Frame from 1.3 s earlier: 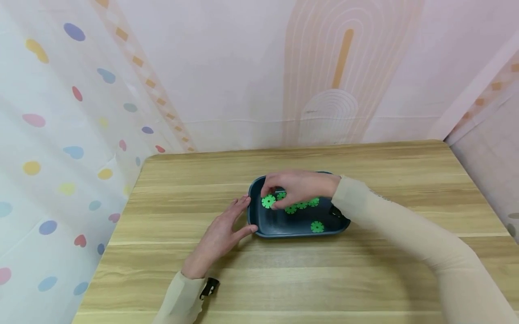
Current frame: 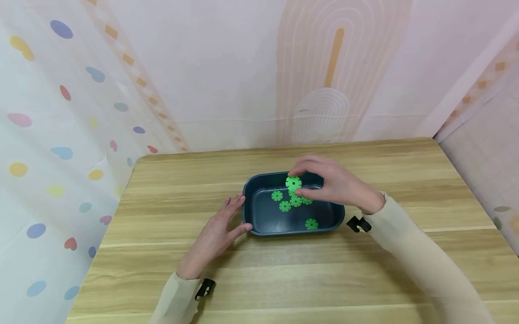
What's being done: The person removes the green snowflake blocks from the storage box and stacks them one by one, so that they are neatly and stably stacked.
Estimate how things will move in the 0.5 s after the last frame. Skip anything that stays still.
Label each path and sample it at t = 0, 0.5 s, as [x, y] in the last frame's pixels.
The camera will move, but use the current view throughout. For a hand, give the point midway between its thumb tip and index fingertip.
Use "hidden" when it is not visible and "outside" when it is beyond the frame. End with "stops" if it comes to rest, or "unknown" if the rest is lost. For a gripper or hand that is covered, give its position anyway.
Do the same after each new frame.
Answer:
green snowflake block: [294, 184] [318, 182]
right hand: [281, 186] [305, 185]

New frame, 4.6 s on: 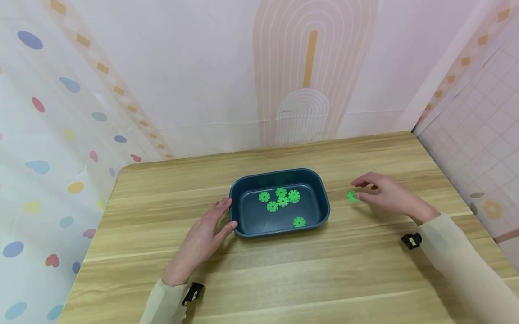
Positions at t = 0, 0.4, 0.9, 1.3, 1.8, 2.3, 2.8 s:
right hand: [341, 189] [335, 187] [312, 189] [290, 193] [273, 195] [267, 191] [267, 193]

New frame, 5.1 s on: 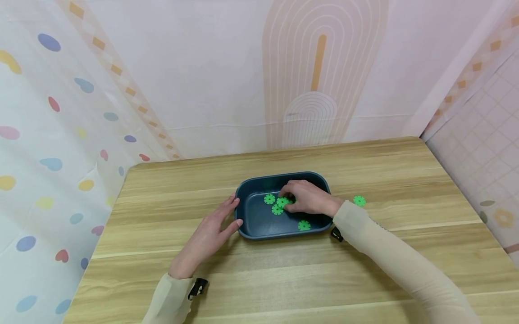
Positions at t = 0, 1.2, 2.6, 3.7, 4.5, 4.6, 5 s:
green snowflake block: [282, 202] [287, 194] [315, 185] [348, 185] [362, 192] stops
right hand: [269, 201] [275, 194] [303, 187] [335, 187] [349, 193] [349, 194] [350, 198]

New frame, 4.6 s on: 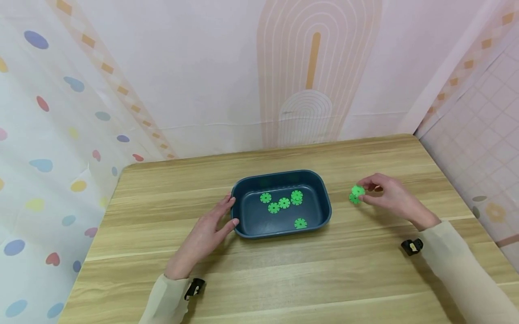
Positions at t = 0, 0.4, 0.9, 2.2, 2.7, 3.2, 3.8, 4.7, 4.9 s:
right hand: [345, 192] [346, 196] [343, 197] [343, 198] [342, 198] [342, 198] [345, 189] [316, 189] [306, 192]

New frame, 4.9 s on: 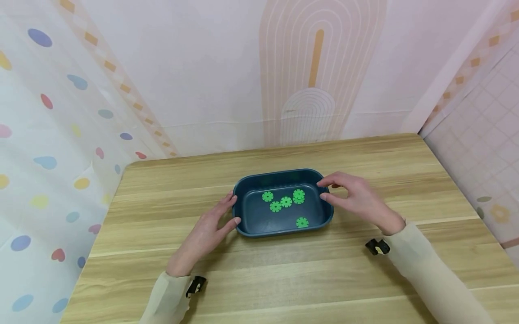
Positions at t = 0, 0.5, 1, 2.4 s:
right hand: [308, 191] [289, 197] [275, 194] [249, 202]

